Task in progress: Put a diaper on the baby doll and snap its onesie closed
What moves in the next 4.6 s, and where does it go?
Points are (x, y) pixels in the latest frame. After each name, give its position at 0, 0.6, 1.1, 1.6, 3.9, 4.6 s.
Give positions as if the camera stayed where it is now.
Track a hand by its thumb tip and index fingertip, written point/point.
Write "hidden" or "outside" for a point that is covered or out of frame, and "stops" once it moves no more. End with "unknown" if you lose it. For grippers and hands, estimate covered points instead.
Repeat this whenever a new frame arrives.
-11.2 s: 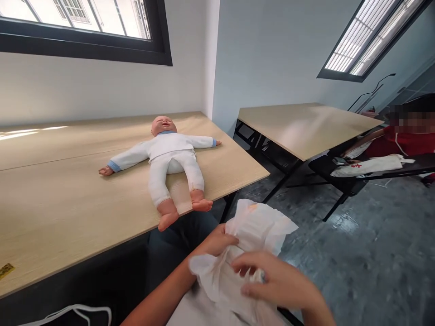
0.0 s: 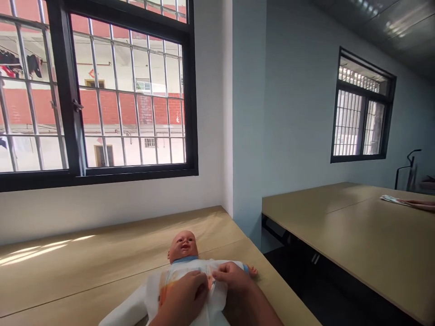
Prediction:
white printed diaper: (200, 303) outside outside outside stops
left hand: (202, 287)/(206, 294) (212, 292)/(213, 301) (210, 297)/(215, 277) (208, 293)/(212, 290) (206, 291)/(212, 295) (217, 300)/(210, 295)
right hand: (212, 272)/(218, 278) (227, 298)/(226, 295) (218, 295)/(218, 287) (214, 299)/(216, 302) (216, 304)/(214, 300) (221, 296)/(217, 282)

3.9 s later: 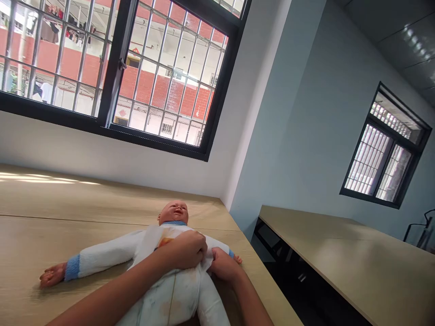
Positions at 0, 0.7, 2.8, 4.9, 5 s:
white printed diaper: (173, 283) (172, 281) (167, 283) (161, 274) (162, 273)
left hand: (197, 255)/(200, 261) (206, 265)/(199, 260) (187, 257)/(190, 238) unknown
right hand: (203, 270)/(201, 267) (211, 262)/(209, 251) (186, 255)/(188, 253) (142, 254)/(150, 249) (143, 254)/(151, 249)

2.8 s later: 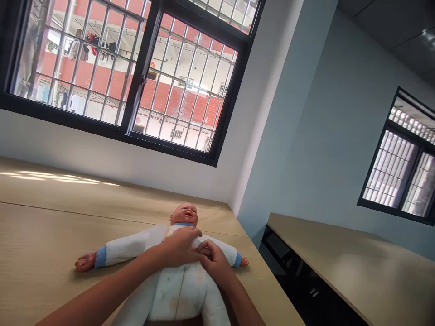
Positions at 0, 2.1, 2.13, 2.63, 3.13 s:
white printed diaper: (179, 279) (175, 269) stops
right hand: (197, 254)/(199, 253) (159, 250)/(166, 246) (159, 250)/(166, 246) (161, 246)/(171, 243) (164, 239)/(171, 243)

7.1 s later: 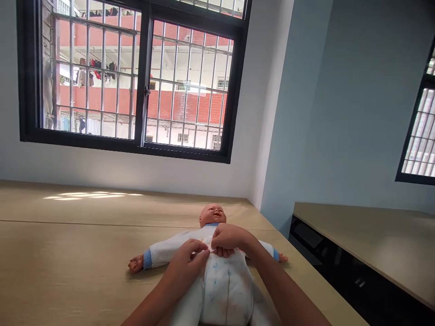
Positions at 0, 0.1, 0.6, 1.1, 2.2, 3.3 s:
left hand: (207, 252)/(210, 255) (207, 256)/(209, 253) (214, 261)/(227, 259) (223, 272)/(230, 255) (199, 251)/(196, 257) (197, 273)/(207, 259)
right hand: (216, 250)/(218, 256) (216, 250)/(218, 255) (221, 244)/(230, 246) (229, 265)/(241, 256) (236, 242)/(249, 264) (251, 281)/(250, 268)

